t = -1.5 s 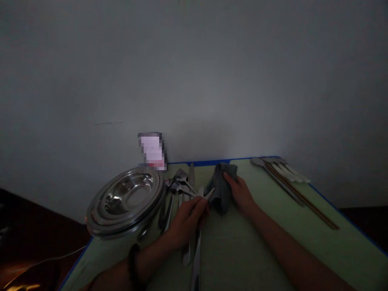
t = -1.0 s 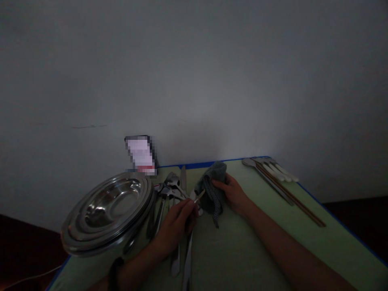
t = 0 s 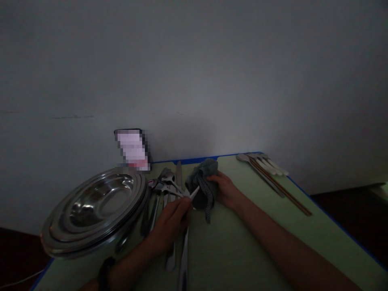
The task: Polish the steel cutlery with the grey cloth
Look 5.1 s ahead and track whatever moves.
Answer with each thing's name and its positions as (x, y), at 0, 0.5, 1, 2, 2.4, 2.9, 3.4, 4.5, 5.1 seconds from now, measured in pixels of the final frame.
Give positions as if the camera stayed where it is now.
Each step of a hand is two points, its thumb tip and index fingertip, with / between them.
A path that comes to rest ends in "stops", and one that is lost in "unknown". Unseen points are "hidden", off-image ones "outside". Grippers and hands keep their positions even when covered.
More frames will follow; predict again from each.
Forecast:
grey cloth: (204, 184) (207, 184) (207, 183) (206, 182) (209, 188) (207, 184) (209, 190) (211, 187) (210, 191)
steel spoon: (195, 192) (196, 195) (197, 193) (199, 195) (200, 197) (201, 197) (199, 197) (204, 196) (207, 192)
left hand: (191, 197)/(187, 216) (192, 200)/(187, 220) (192, 199)/(188, 220) (196, 204)/(194, 220) (200, 209)/(198, 224) (200, 207)/(197, 224) (198, 205)/(196, 222) (200, 215)/(205, 221) (207, 219)/(204, 218)
right hand: (205, 179)/(205, 171) (208, 174)/(205, 171) (209, 166)/(205, 170) (207, 171)/(208, 164) (209, 168)/(205, 173) (212, 164)/(206, 167) (206, 172)/(202, 174) (213, 164)/(210, 172) (208, 169)/(206, 178)

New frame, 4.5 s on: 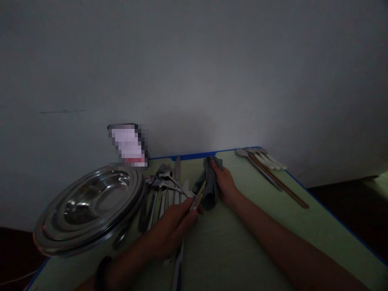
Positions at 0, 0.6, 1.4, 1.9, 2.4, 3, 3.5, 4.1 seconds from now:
grey cloth: (209, 183) (208, 186) (208, 197) (211, 209) (243, 220) (239, 217) (244, 220) (241, 211)
steel spoon: (201, 192) (205, 187) (194, 183) (192, 195) (205, 202) (206, 198) (207, 200) (200, 195)
left hand: (198, 211)/(203, 216) (205, 214)/(201, 213) (184, 186)/(184, 183) (183, 184)/(189, 187) (186, 187)/(191, 190) (184, 185)/(188, 187) (190, 191)/(196, 191) (189, 192)/(190, 195)
right hand: (210, 160)/(207, 167) (205, 165)/(203, 173) (196, 180)/(195, 185) (193, 202)/(198, 210) (223, 209)/(230, 214) (218, 206)/(222, 211) (221, 211)/(227, 214) (224, 192)/(222, 196)

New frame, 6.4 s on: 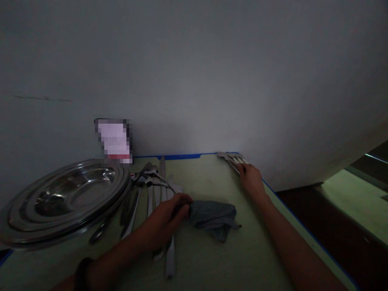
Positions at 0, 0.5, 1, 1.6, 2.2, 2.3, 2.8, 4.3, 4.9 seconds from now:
grey cloth: (213, 218) (213, 218) (213, 218) (213, 218) (209, 226) (209, 223) (205, 203) (207, 184) (210, 178)
steel spoon: (235, 166) (228, 165) (223, 169) (224, 168) (221, 167) stops
round steel soup spoon: hidden hidden hidden hidden hidden hidden (165, 198) (163, 206) (161, 206)
left hand: (188, 207)/(193, 206) (188, 207)/(193, 207) (189, 207)/(194, 206) (189, 207)/(193, 205) (177, 199)/(175, 186) (178, 200)/(176, 187) (180, 201)/(175, 201) (171, 207)/(171, 200) (179, 204)/(170, 201)
right hand: (239, 165)/(237, 167) (231, 168)/(230, 167) (227, 173)/(225, 171) (225, 170)/(224, 169) (197, 215)/(191, 199) (198, 211)/(195, 201) (203, 187)/(204, 188) (210, 181)/(207, 179) (216, 175)/(214, 172)

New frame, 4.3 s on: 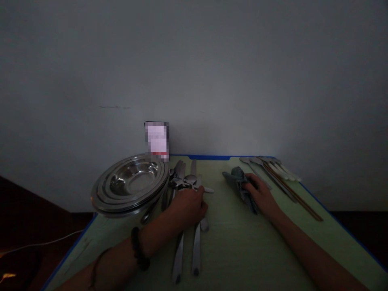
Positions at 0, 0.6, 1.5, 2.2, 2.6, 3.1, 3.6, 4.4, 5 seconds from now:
grey cloth: (239, 186) (242, 180) (240, 184) (241, 186) (234, 191) (238, 184) (227, 192) (239, 188) (237, 180)
round steel soup spoon: (196, 200) (195, 199) (194, 199) (208, 190) (209, 190) (215, 198) (214, 210) (226, 202) (216, 190)
left hand: (203, 202)/(202, 196) (211, 201)/(201, 197) (198, 198)/(198, 194) (209, 189)/(210, 187) (210, 192)/(213, 193) (216, 203)/(220, 204) (217, 213)/(223, 214) (223, 217)/(228, 224) (208, 194)/(213, 198)
right hand: (243, 183)/(240, 180) (251, 177)/(247, 174) (247, 175)/(248, 170) (248, 180)/(246, 167) (241, 181)/(233, 180) (246, 178)/(243, 171) (231, 186)/(231, 174) (246, 173)/(236, 178) (244, 177)/(235, 174)

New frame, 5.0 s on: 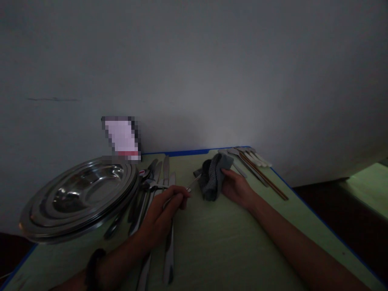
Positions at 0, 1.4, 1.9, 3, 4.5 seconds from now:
grey cloth: (213, 175) (208, 182) (205, 186) (206, 193) (214, 180)
round steel soup spoon: (189, 191) (184, 182) (184, 182) (185, 183) (196, 193)
left hand: (181, 196)/(187, 199) (182, 190)/(187, 193) (181, 190)/(187, 193) (182, 191)/(189, 194) (190, 204)/(197, 211)
right hand: (219, 171)/(211, 169) (214, 191)/(213, 177) (215, 193)/(206, 188) (210, 195)/(204, 176) (217, 176)/(214, 166)

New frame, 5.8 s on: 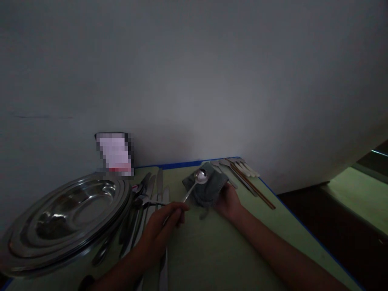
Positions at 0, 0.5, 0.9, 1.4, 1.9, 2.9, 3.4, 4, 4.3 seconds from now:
grey cloth: (207, 187) (193, 185) (193, 190) (189, 190) (194, 197) (193, 197) (197, 194) stops
round steel soup spoon: (187, 196) (184, 198) (185, 204) (184, 205) (184, 208) (183, 210) (184, 207) (186, 201) (187, 204)
left hand: (180, 210)/(188, 210) (180, 210)/(187, 211) (182, 217)/(189, 218) (183, 220)/(189, 222) (184, 228)/(190, 233) (185, 227)/(192, 232) (182, 217)/(187, 211) (179, 220)/(190, 209) (183, 218)/(186, 203)
right hand: (214, 178)/(209, 179) (200, 177)/(193, 180) (194, 180)/(190, 179) (197, 179)/(193, 177) (192, 183)/(191, 183) (194, 179)/(191, 182) (206, 173)/(192, 180) (202, 172)/(192, 178) (195, 180)/(196, 177)

